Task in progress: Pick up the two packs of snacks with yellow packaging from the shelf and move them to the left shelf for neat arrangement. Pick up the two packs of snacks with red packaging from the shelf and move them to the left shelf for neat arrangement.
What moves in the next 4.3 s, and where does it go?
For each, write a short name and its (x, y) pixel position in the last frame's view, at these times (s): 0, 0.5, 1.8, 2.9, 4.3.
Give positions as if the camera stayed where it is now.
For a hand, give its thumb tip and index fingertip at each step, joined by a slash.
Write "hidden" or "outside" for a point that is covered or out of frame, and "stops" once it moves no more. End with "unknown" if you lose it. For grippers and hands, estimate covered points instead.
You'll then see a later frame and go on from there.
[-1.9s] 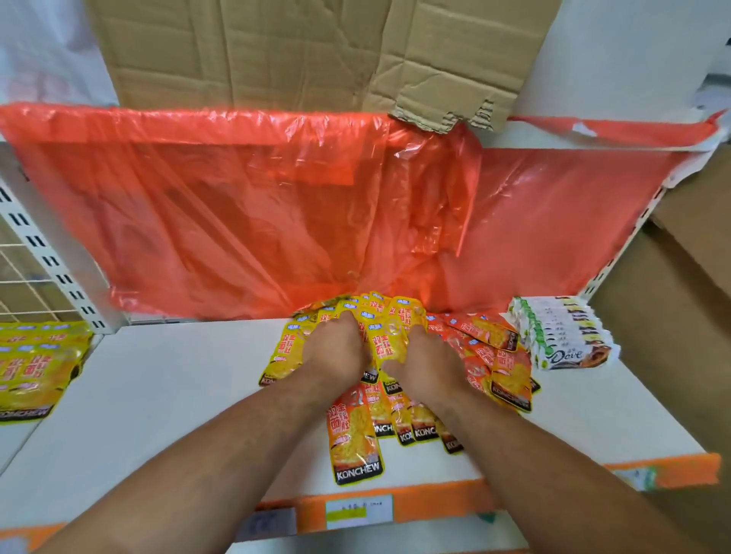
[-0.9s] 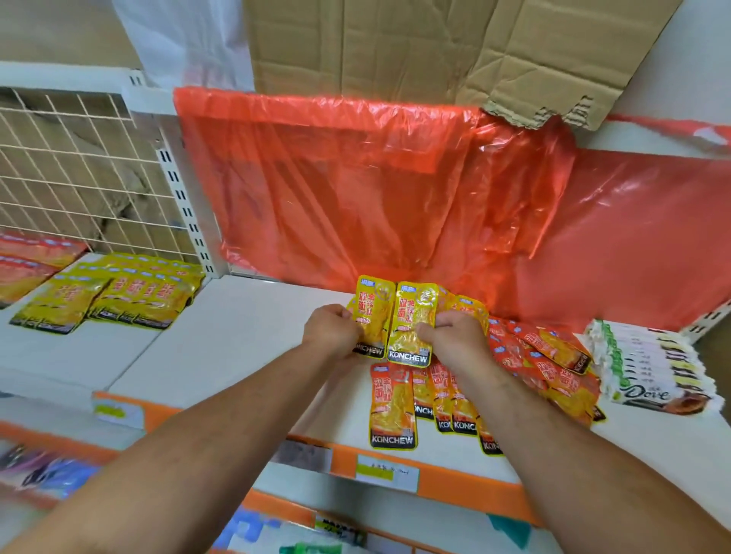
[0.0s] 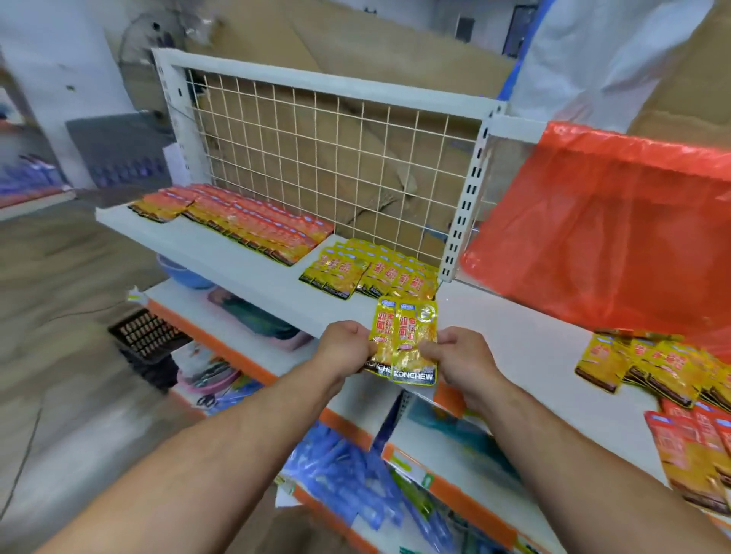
yellow Konchew snack pack: (383, 336) (357, 306) (349, 277) (354, 262) (357, 284)
yellow Konchew snack pack: (415, 340) (383, 311) (370, 286) (367, 283) (376, 292)
left hand: (372, 347)/(372, 346) (350, 315)/(346, 310) (343, 261)/(333, 260) (352, 277)/(360, 258) (645, 479)/(644, 440)
right hand: (416, 346)/(430, 352) (384, 312)/(402, 313) (374, 292)/(385, 291) (381, 286)/(390, 294) (669, 515)/(709, 496)

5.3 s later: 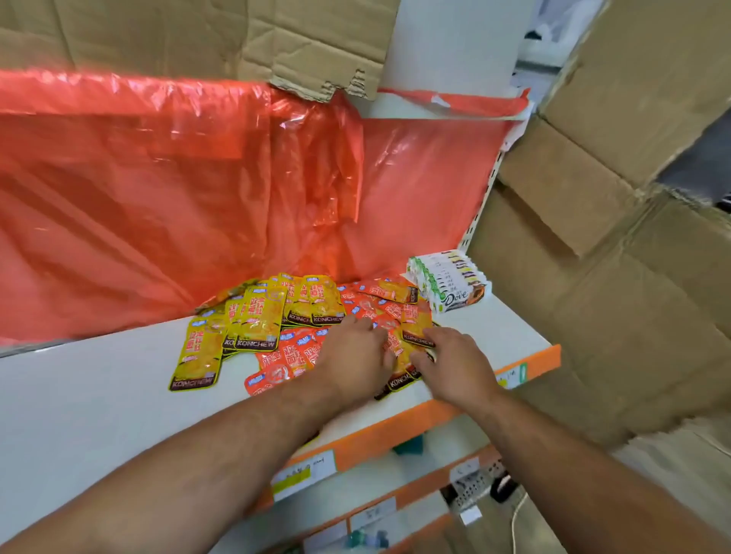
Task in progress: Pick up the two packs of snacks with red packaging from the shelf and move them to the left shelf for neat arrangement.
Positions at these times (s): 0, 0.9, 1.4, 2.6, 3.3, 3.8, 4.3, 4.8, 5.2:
red Konchew snack pack: hidden (401, 345) (402, 357) (72, 553) hidden hidden hidden hidden hidden
red Konchew snack pack: hidden (429, 351) (427, 350) (148, 503) outside hidden hidden hidden hidden
left hand: (389, 349)/(378, 344) (410, 352)/(383, 344) (393, 361)/(383, 348) (109, 545)/(80, 550) unknown
right hand: (412, 353)/(423, 332) (430, 348)/(438, 357) (417, 368)/(422, 337) (166, 482)/(158, 479) outside unknown

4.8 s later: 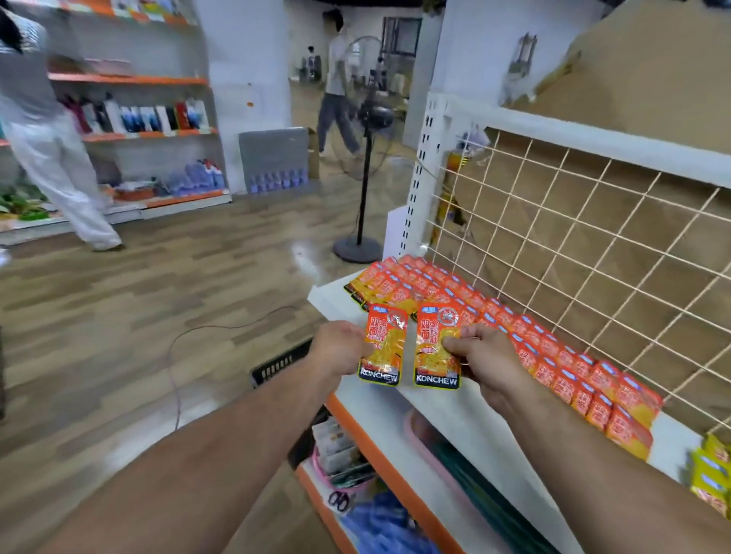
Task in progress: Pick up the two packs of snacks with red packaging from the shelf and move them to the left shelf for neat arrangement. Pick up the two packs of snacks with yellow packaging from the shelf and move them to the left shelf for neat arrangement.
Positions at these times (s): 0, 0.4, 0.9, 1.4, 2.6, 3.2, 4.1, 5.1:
red Konchew snack pack: (383, 344) (405, 313) (407, 310) (410, 309) (403, 295) (400, 302) hidden hidden
red Konchew snack pack: (437, 345) (445, 319) (440, 316) (434, 322) (422, 315) (420, 314) hidden hidden
left hand: (370, 348)/(369, 338) (395, 318)/(391, 311) (397, 305)/(387, 307) (404, 303)/(397, 302) (407, 293)/(411, 281) (492, 390)/(515, 366) outside unknown
right hand: (441, 342)/(457, 337) (448, 319)/(466, 314) (446, 316)/(462, 313) (439, 324)/(456, 321) (437, 310)/(446, 314) (496, 416)/(546, 406) outside unknown

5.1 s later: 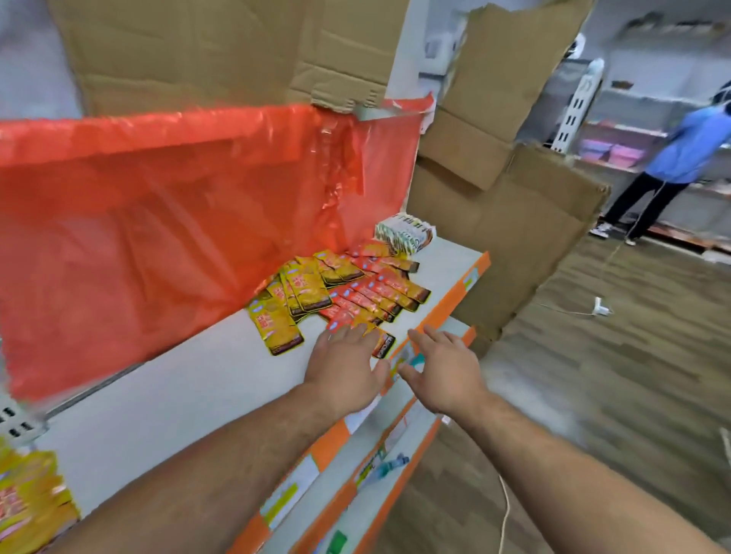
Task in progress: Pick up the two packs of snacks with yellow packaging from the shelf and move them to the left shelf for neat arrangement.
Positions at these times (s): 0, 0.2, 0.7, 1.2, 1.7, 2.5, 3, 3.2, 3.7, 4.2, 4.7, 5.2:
red Konchew snack pack: hidden hidden hidden (381, 286) (387, 288) (392, 287) (404, 282) (399, 280) (357, 339) outside outside hidden
red Konchew snack pack: hidden hidden (403, 283) (404, 285) (407, 286) (407, 284) (415, 271) (408, 270) (372, 314) outside outside hidden
left hand: (386, 358)/(377, 326) (400, 330)/(387, 315) (404, 291)/(393, 294) (408, 293)/(380, 292) (402, 297)/(383, 290) (401, 297)/(390, 293) (405, 296)/(406, 285) (403, 296)/(405, 284) (364, 341)/(367, 341) outside outside unknown
right hand: (397, 362)/(410, 325) (406, 334)/(414, 306) (412, 290)/(408, 279) (404, 287)/(403, 279) (404, 290)/(409, 279) (404, 288)/(413, 282) (410, 276)/(418, 268) (405, 276)/(405, 272) (366, 320)/(380, 317) outside/(211, 550) outside unknown

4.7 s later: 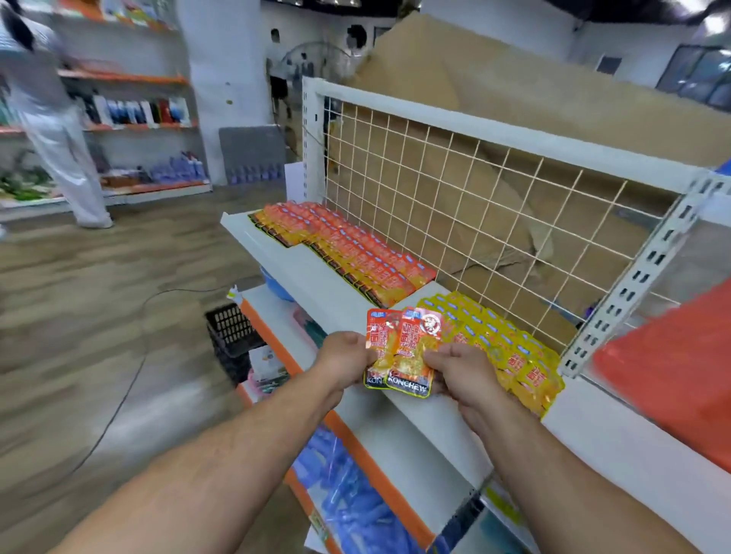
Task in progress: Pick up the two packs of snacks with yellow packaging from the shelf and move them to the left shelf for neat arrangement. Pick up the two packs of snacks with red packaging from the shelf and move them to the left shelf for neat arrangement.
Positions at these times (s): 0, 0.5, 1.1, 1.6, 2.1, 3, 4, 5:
red Konchew snack pack: (380, 347) (328, 284) (274, 246) (298, 239) (304, 238) (296, 233) (292, 228) hidden
red Konchew snack pack: (415, 352) (357, 285) (300, 250) (316, 241) (323, 240) (314, 244) stops
left hand: (373, 358)/(374, 358) (321, 291)/(319, 288) (266, 246)/(260, 244) (290, 234)/(290, 232) (292, 232)/(289, 231) (296, 215)/(300, 207) (311, 243)/(330, 233) (408, 422)/(447, 402)
right hand: (425, 359)/(433, 362) (366, 292)/(371, 291) (302, 253)/(307, 253) (320, 245)/(323, 243) (327, 242)/(329, 241) (314, 244)/(315, 246) (312, 249)/(341, 245) (415, 451)/(482, 464)

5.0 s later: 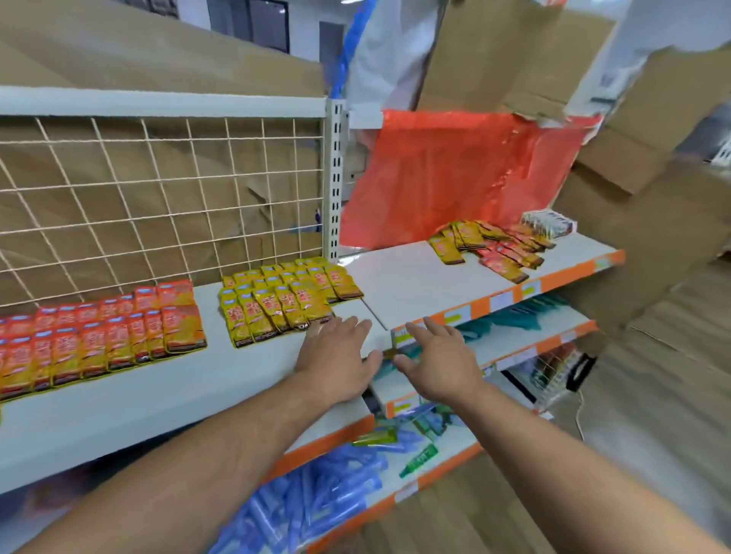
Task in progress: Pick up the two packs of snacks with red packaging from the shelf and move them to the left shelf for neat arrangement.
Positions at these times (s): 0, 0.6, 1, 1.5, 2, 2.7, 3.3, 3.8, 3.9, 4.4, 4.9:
yellow Konchew snack pack: hidden hidden hidden hidden (461, 232) (456, 238) (427, 252) (367, 300) (360, 305) (343, 293) (329, 299)
yellow Konchew snack pack: hidden hidden hidden (474, 231) (472, 234) (473, 232) (441, 244) (386, 284) (380, 289) (370, 283) (362, 282)
left hand: (377, 347)/(366, 318) (462, 280)/(455, 261) (466, 252)/(460, 240) (459, 234)/(453, 235) (463, 236)/(455, 232) (451, 239)/(456, 237) (419, 260)/(427, 254) (359, 305)/(362, 304) (350, 309)/(352, 308) (332, 298)/(338, 294) (311, 298)/(315, 300)
right hand: (390, 355)/(407, 321) (476, 292)/(486, 273) (480, 261)/(486, 246) (482, 230)/(486, 229) (471, 230)/(477, 227) (467, 233)/(485, 227) (441, 241)/(445, 241) (387, 284)/(395, 281) (380, 288)/(389, 285) (369, 282)/(378, 278) (361, 281)/(371, 275)

